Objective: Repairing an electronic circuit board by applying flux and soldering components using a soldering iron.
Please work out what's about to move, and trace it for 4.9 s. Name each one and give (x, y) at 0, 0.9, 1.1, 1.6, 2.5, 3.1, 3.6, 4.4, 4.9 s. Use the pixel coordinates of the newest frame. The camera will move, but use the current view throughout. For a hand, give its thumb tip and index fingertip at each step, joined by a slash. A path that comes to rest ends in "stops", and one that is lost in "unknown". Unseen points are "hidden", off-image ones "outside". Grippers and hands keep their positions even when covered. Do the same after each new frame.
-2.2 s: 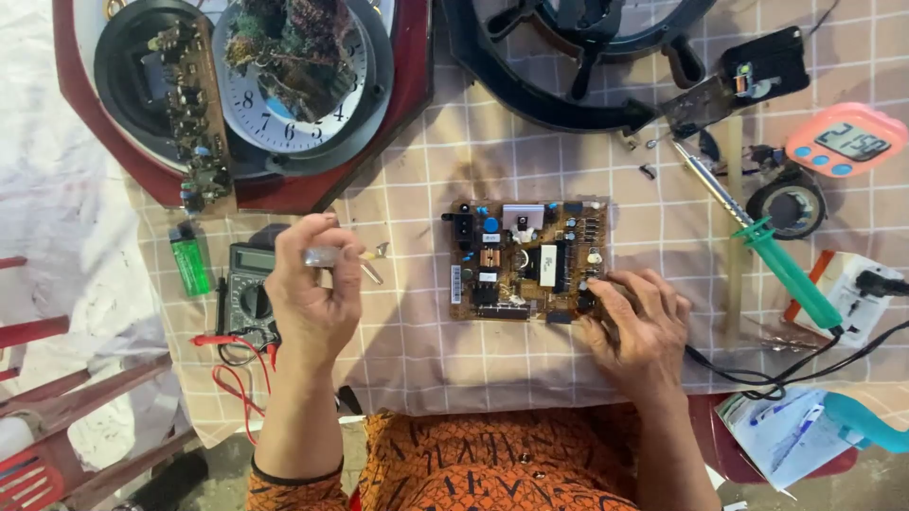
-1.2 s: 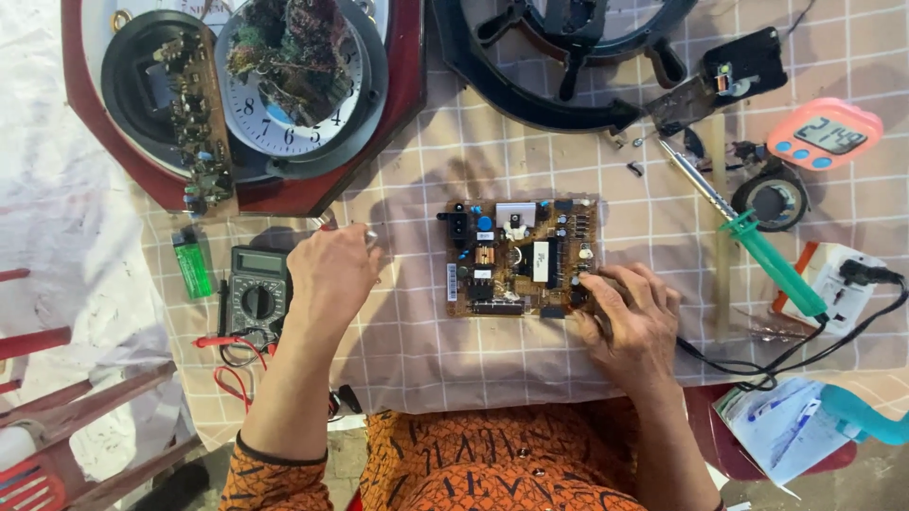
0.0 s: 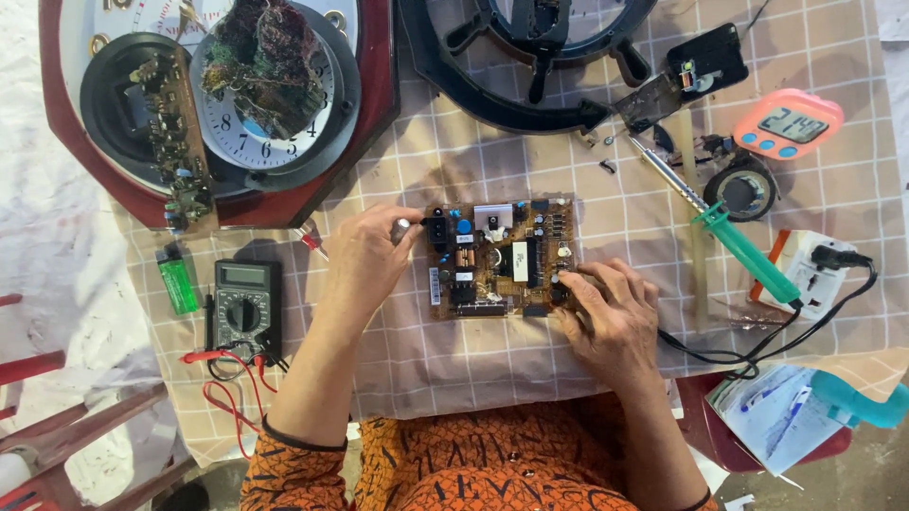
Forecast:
clear-handled yellow screwdriver: (402, 226) (354, 222) (357, 220) (374, 223) (465, 117) (376, 207) (377, 212) stops
left hand: (418, 228)/(425, 221) (332, 215)/(336, 176) (352, 216)/(354, 180) (384, 221)/(392, 186) (482, 141)/(449, 118) (378, 209)/(357, 175) (389, 214)/(375, 185) (394, 223)/(389, 193) (383, 221)/(391, 205)

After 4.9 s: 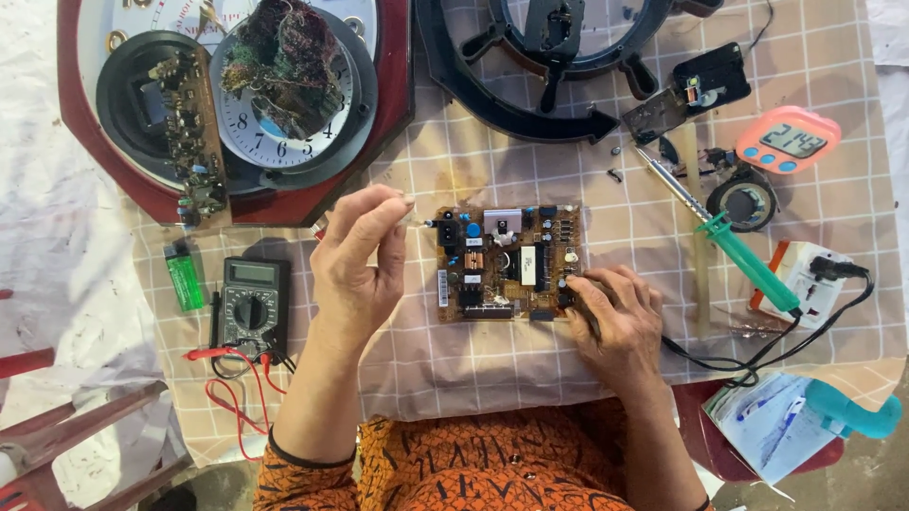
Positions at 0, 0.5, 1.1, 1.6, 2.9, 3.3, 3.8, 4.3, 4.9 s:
clear-handled yellow screwdriver: (402, 213) (399, 219) (401, 221) (413, 212) (412, 221) (414, 225) stops
small silver screw: (430, 223) (430, 222) (435, 221) (453, 220) (437, 220) stops
left hand: (403, 219)/(412, 204) (419, 224)/(407, 205) (409, 211)/(405, 212) (413, 208)/(408, 203) (431, 221)/(418, 212) (445, 227)/(422, 206) (437, 227)/(421, 208) stops

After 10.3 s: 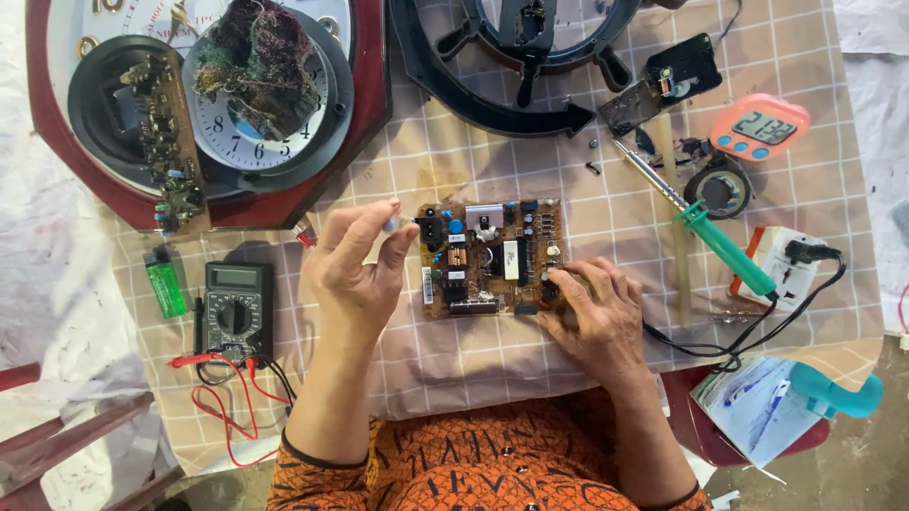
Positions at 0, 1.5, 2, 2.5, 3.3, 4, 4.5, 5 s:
clear-handled yellow screwdriver: (393, 224) (348, 279) (466, 336) (628, 274) (596, 245) (590, 251) (580, 233) (563, 217)
left hand: (414, 224)/(395, 207) (315, 278)/(320, 239) (490, 356)/(487, 326) (447, 272)/(424, 211) (441, 268)/(420, 217) (533, 265)/(541, 228) (591, 251)/(603, 225) (583, 245)/(594, 214)
right hand: (542, 313)/(549, 272) (538, 314)/(551, 276) (518, 350)/(513, 308) (644, 269)/(613, 256) (572, 237)/(584, 227) (557, 239)/(560, 231) (565, 235)/(565, 211) (566, 230)/(555, 196)

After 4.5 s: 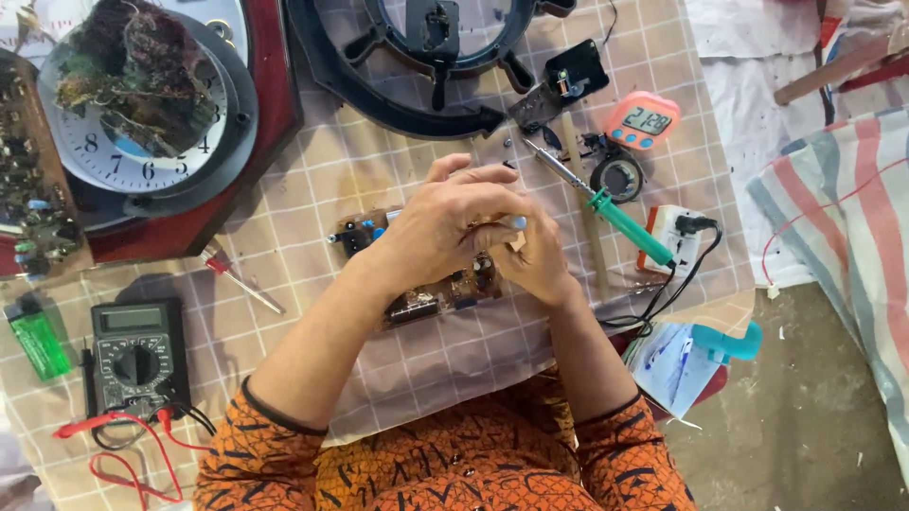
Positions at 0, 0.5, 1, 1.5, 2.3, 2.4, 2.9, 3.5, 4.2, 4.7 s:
clear-handled yellow screwdriver: (510, 224) (493, 210) (503, 212) (497, 208) (503, 219) (502, 217) (499, 210) (505, 203) (498, 204) (490, 214)
left hand: (522, 240)/(530, 214) (515, 235)/(521, 205) (513, 222)/(535, 186) (518, 224)/(537, 185) (526, 240)/(510, 215) (527, 236)/(521, 204) (521, 227)/(522, 197) (511, 209)/(534, 180) (514, 215)/(519, 196) (513, 232)/(521, 202)
right hand: (496, 228)/(493, 205) (498, 222)/(483, 191) (489, 233)/(489, 213) (495, 230)/(481, 213) (490, 235)/(492, 205) (483, 233)/(482, 207) (497, 225)/(484, 224) (493, 223)/(484, 222) (488, 229)/(491, 224) (491, 221)/(472, 201)

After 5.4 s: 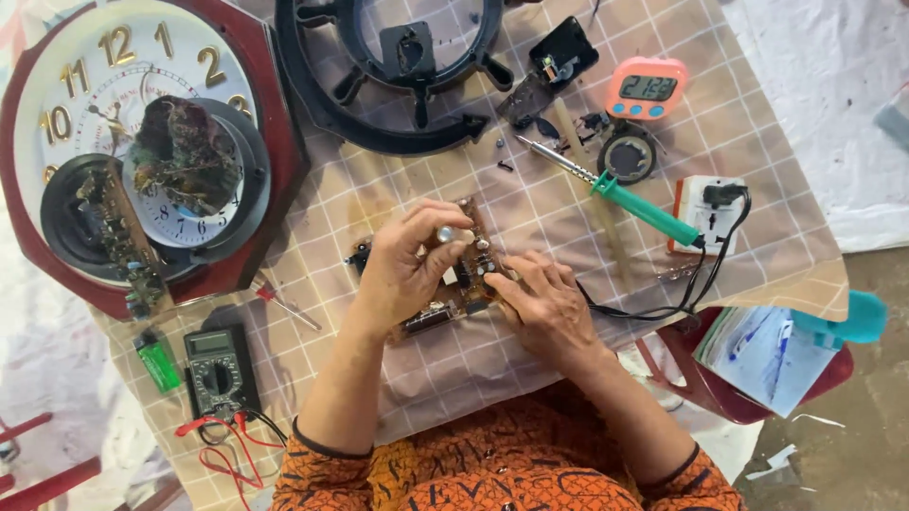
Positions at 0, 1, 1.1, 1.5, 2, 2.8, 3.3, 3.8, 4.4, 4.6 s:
clear-handled yellow screwdriver: (450, 236) (349, 258) (353, 258) (366, 263) (390, 279) (388, 261) (388, 250) (379, 243) (384, 238) (391, 243)
left hand: (466, 239)/(471, 221) (356, 260)/(345, 242) (359, 260)/(350, 247) (383, 262)/(370, 253) (416, 273)/(402, 262) (394, 273)/(411, 252) (424, 233)/(407, 235) (407, 241)/(395, 228) (404, 237)/(400, 230) (434, 242)/(412, 233)

